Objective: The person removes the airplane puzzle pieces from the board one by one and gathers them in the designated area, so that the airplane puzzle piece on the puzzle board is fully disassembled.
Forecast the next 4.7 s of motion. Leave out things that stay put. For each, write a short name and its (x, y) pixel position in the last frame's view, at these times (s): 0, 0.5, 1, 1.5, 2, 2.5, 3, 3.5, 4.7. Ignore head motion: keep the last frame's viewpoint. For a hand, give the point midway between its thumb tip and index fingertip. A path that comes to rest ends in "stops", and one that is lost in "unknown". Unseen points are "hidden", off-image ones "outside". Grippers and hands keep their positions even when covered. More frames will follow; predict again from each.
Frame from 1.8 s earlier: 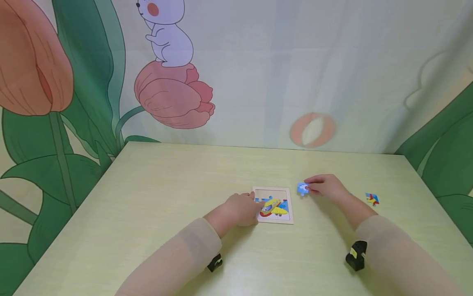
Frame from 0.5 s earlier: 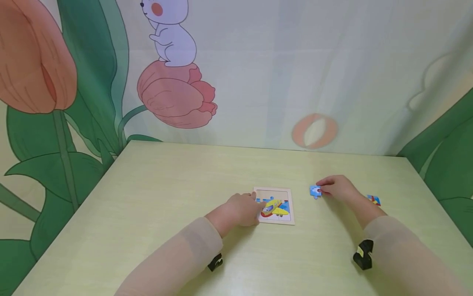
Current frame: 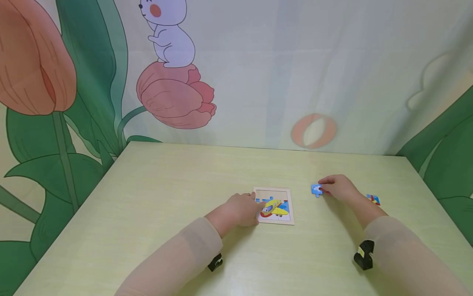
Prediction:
right hand: (313, 182) (314, 181) (313, 177) (288, 189) (283, 196) (281, 195) (281, 195) (281, 195) (288, 192)

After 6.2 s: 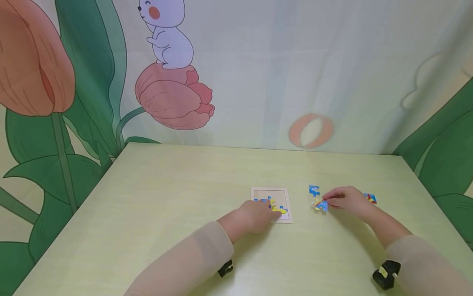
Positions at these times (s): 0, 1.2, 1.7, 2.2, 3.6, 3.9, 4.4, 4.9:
blue puzzle piece with yellow and red edge: (321, 205) (350, 208) (362, 211) (371, 214) (377, 218) stops
right hand: (317, 197) (344, 200) (356, 202) (364, 202) (369, 201) (365, 199) (329, 195) (291, 193)

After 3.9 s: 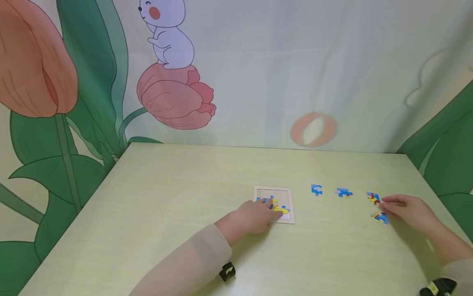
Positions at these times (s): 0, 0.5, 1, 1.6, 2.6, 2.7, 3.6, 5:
yellow puzzle piece with airplane windows: (273, 201) (273, 201) (273, 201) (273, 201) (271, 202) (271, 203) (276, 202) (291, 203)
right hand: (369, 198) (332, 194) (293, 192) (273, 193) (271, 193) (271, 193) (277, 193) (290, 194)

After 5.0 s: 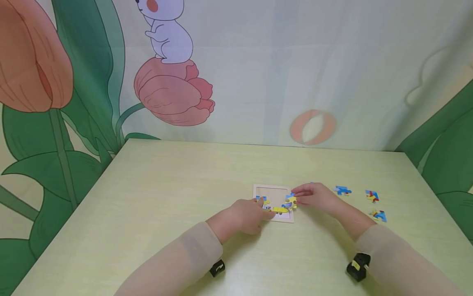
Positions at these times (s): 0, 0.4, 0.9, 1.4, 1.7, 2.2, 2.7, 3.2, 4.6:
yellow puzzle piece with airplane windows: (290, 201) (295, 203) (301, 204) (308, 204) (312, 205) (320, 207) (329, 208) (339, 209) (347, 208)
right hand: (289, 192) (293, 193) (298, 194) (304, 194) (308, 195) (315, 196) (323, 198) (333, 199) (340, 199)

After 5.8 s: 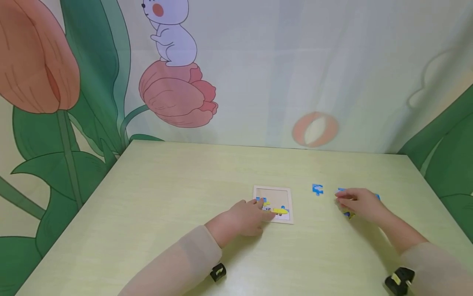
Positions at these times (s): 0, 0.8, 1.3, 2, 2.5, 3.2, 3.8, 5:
blue puzzle piece with yellow wing: (262, 201) (262, 201) (262, 201) (262, 201) (261, 201) (262, 201) (262, 201) (271, 200)
left hand: (265, 216) (256, 210) (258, 214) stops
right hand: (328, 195) (296, 195) (274, 195) (264, 194) (262, 193) (261, 193) (261, 193) (270, 192)

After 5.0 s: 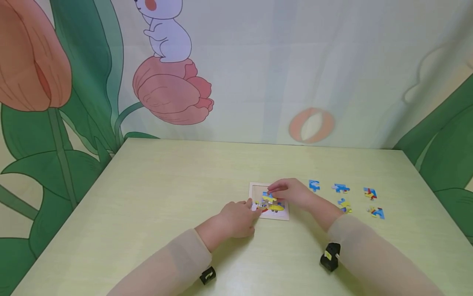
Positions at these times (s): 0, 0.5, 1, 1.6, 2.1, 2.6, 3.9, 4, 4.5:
blue puzzle piece with yellow wing: (268, 197) (279, 198) (288, 198) (299, 198) (304, 198) (311, 199) (317, 202) stops
right hand: (267, 189) (277, 189) (285, 189) (294, 189) (300, 188) (305, 190) (310, 193) stops

